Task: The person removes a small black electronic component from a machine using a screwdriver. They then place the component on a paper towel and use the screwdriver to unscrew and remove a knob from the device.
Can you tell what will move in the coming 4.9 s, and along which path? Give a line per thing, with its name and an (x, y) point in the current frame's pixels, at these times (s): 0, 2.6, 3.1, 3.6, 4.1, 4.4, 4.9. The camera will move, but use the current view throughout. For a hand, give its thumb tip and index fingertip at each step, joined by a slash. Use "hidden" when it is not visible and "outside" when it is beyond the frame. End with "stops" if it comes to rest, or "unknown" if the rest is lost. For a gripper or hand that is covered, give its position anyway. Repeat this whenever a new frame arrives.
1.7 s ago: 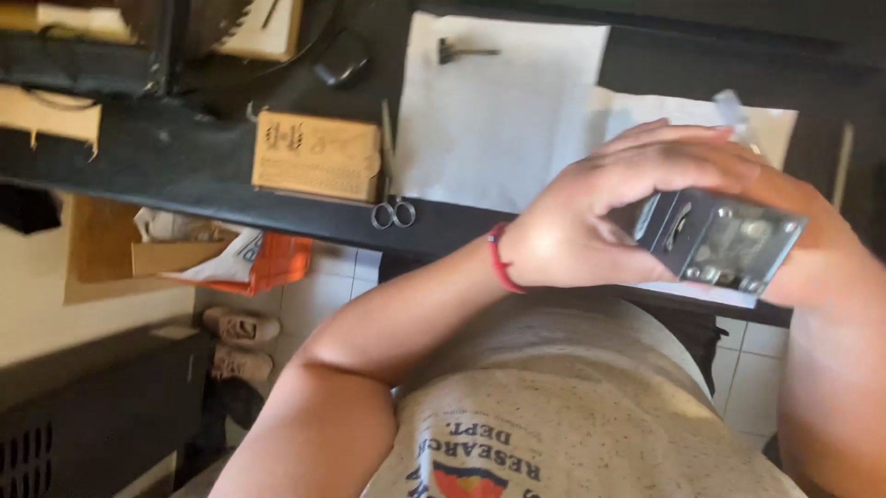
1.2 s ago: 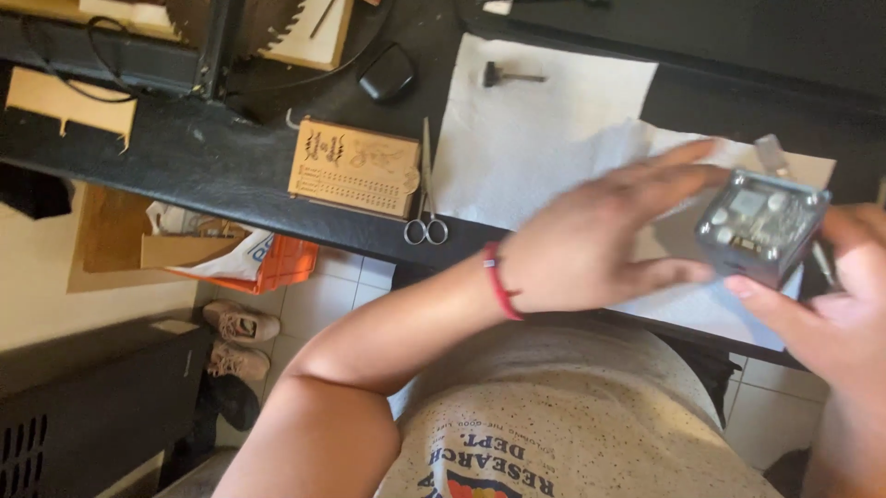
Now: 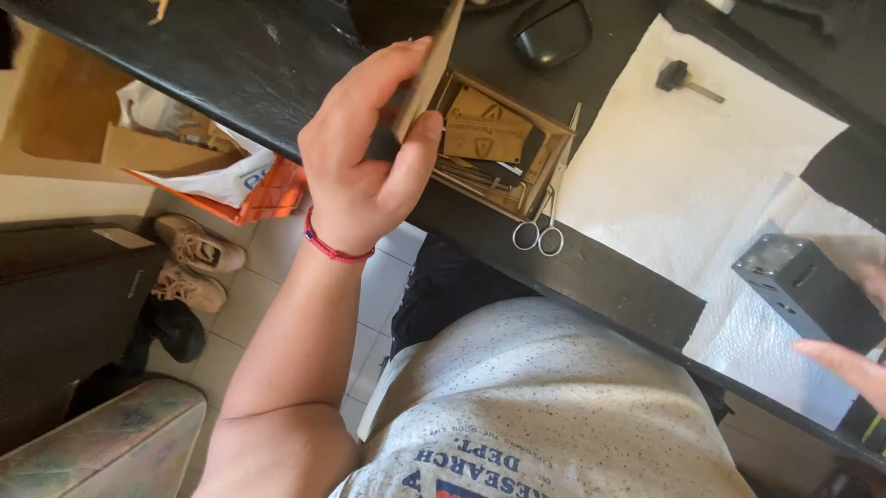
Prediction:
dark rectangular device with clear end cap: (810, 290) (810, 290) (810, 290) (810, 290) (810, 290) (810, 290) (885, 300)
engraved wooden box lid: (432, 66) (299, 24) stops
L-shaped metal hex key: hidden hidden hidden (569, 213) (862, 358) outside outside
left hand: (425, 116)/(420, 60) (494, 163)/(484, 175) (514, 180)/(498, 207) (554, 208)/(542, 217) (872, 381)/(871, 365) (777, 289)/(860, 211) (879, 333)/outside

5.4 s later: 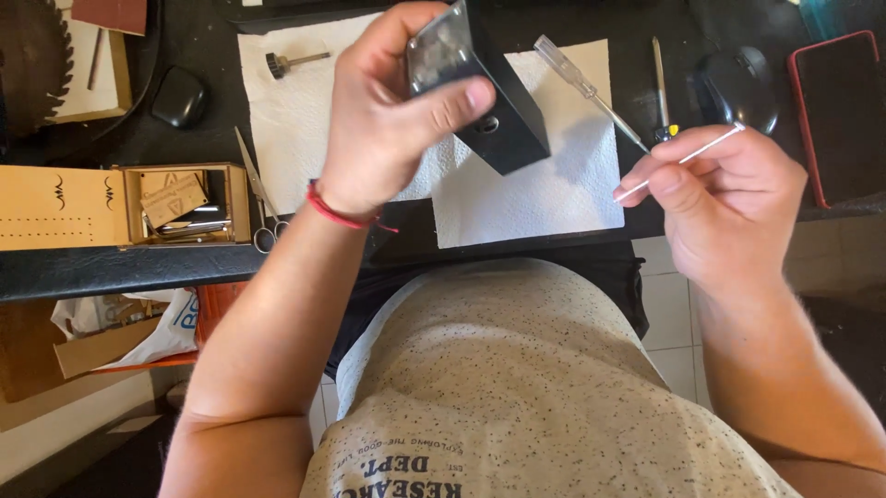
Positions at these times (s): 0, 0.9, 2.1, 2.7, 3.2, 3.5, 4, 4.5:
dark rectangular device with clear end cap: (480, 90) (525, 134) (533, 136) (537, 129) (544, 127) stops
L-shaped metal hex key: (678, 163) (586, 34) (571, 20) (576, 43) (549, 60) (548, 71) (545, 67) (533, 61)
left hand: (492, 94)/(465, 43) (543, 159)/(516, 86) (541, 155)/(511, 78) (542, 156)/(514, 71) (537, 156)/(509, 76) (536, 158)/(508, 77) (537, 152)/(505, 72) (539, 151)/(505, 71)
right hand: (655, 178)/(659, 155) (540, 45)/(570, 57) (556, 30)/(532, 59) (606, 47)/(572, 15) (566, 41)/(554, 47) (569, 53)/(553, 61) (566, 43)/(547, 56) (537, 44)/(539, 49)

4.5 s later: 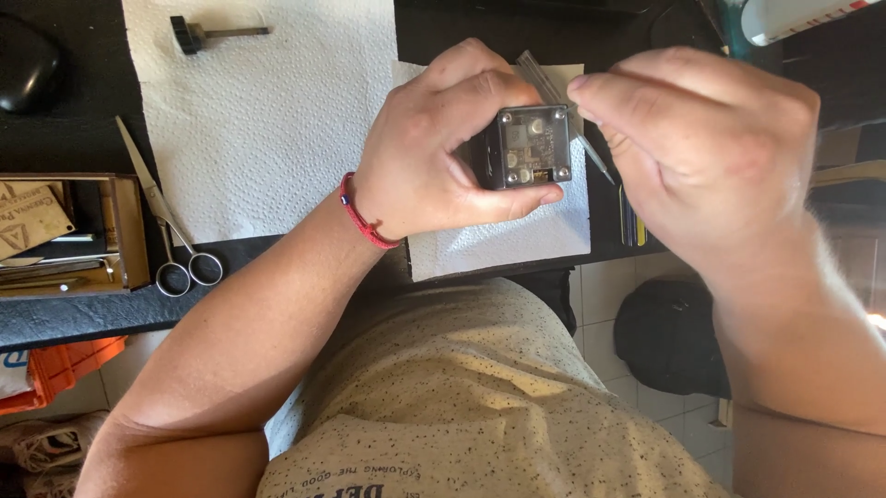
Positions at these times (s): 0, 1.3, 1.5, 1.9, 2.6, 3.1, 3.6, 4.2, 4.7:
L-shaped metal hex key: (573, 100) (599, 107) (541, 82) (588, 115) (580, 81) (583, 97) (580, 94) (540, 61) (576, 73)
left hand: (559, 195)/(537, 105) (550, 199)/(536, 120) (549, 200)/(535, 107) (544, 199)/(529, 121) (550, 201)/(535, 110) stops
right hand: (581, 81)/(584, 87) (692, 123)/(646, 101) (615, 60)/(545, 29) (695, 152)/(636, 87) (667, 80)/outside (661, 100)/outside (655, 84)/outside (620, 106)/outside (622, 87)/outside

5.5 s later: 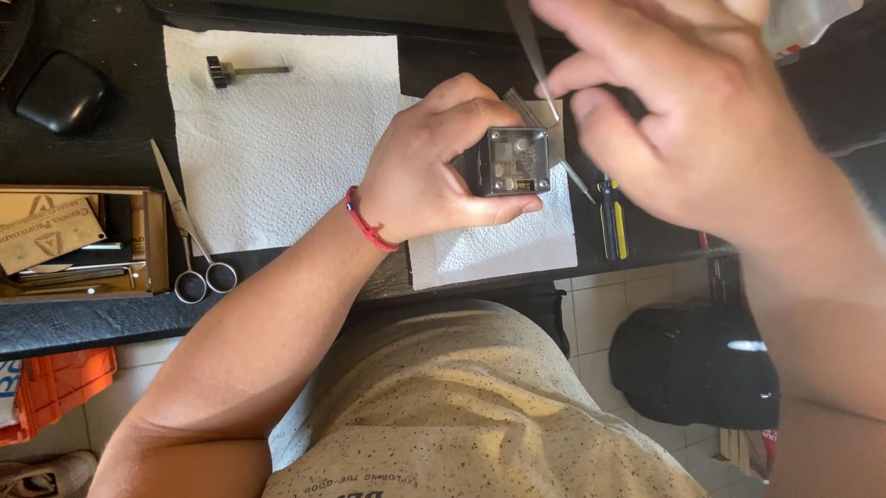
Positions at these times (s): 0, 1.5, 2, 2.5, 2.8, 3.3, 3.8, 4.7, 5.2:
L-shaped metal hex key: (540, 76) (582, 115) (599, 69) (560, 174) (544, 216) (544, 216) (544, 216) (544, 216) hidden
long thin metal screw: (541, 133) (545, 134) (545, 133) (545, 133) (543, 134) (538, 137) (537, 138) (555, 135) (561, 135)
right hand: (581, 82)/outside (626, 123)/(599, 98) (593, 90)/(583, 85) (537, 208)/(547, 220) (542, 141)/(569, 139) (570, 145)/(548, 140) (558, 140)/(563, 153) (601, 124)/(596, 143) (620, 116)/(608, 135)

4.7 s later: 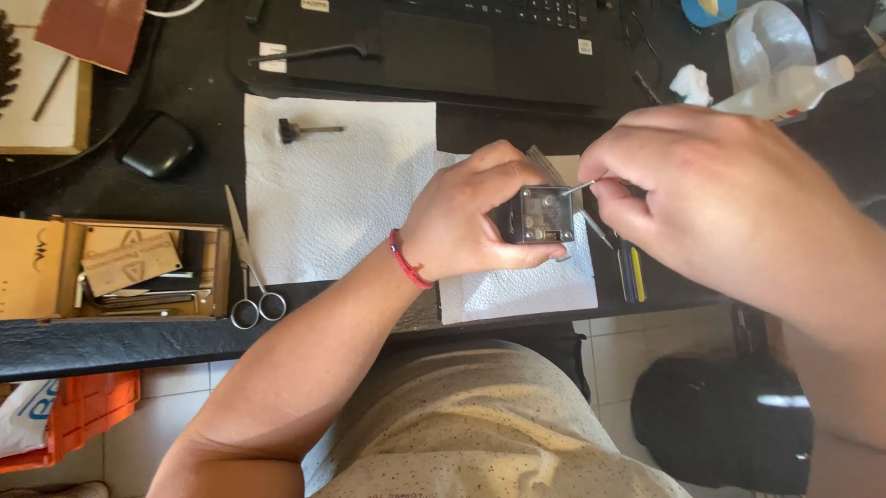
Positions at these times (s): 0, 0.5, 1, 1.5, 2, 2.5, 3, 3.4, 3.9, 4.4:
dark rectangular device with clear end cap: (540, 214) (542, 216) (550, 225) (552, 230) (538, 209) (533, 203) (534, 205) stops
L-shaped metal hex key: (563, 259) hidden hidden hidden hidden (556, 235) (597, 221) (668, 210) (586, 225) (578, 214)
long thin metal screw: (577, 188) (583, 189) (378, 111) (357, 114) stops
right hand: (617, 179)/(613, 195) (632, 173)/(623, 189) (412, 115)/(409, 121) (410, 113)/(387, 114) (609, 190)/(599, 188) (560, 247)/(559, 249) (601, 238)/(592, 227) (641, 222)/(640, 222) (594, 218)/(593, 222) (596, 195)/(584, 214)

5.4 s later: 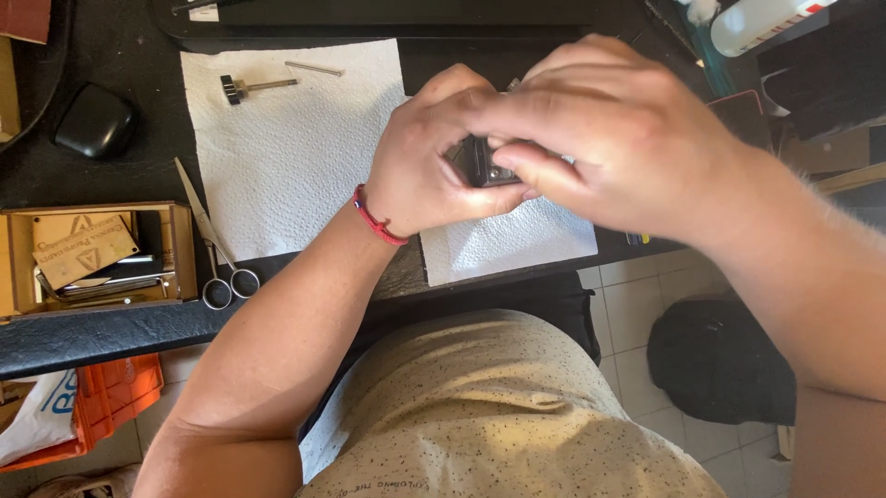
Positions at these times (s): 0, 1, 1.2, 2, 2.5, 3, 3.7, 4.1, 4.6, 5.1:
dark rectangular device with clear end cap: (487, 163) (512, 145) stops
L-shaped metal hex key: hidden (557, 162) (585, 144) (582, 137) (577, 144) (584, 167) (544, 213) (576, 94) (524, 213) (578, 147)
left hand: (531, 186)/(514, 124) (540, 185)/(519, 105) (540, 190)/(519, 116) (540, 187)/(522, 114) stops
right hand: (494, 145)/(482, 139) (578, 192)/(539, 203) (632, 175)/(597, 186) (639, 133)/(590, 160) (642, 132)/(594, 154) (646, 158)/(598, 172) (698, 137)/(640, 126) (661, 158)/(618, 153) (562, 151)/(547, 131) (643, 151)/(597, 146)

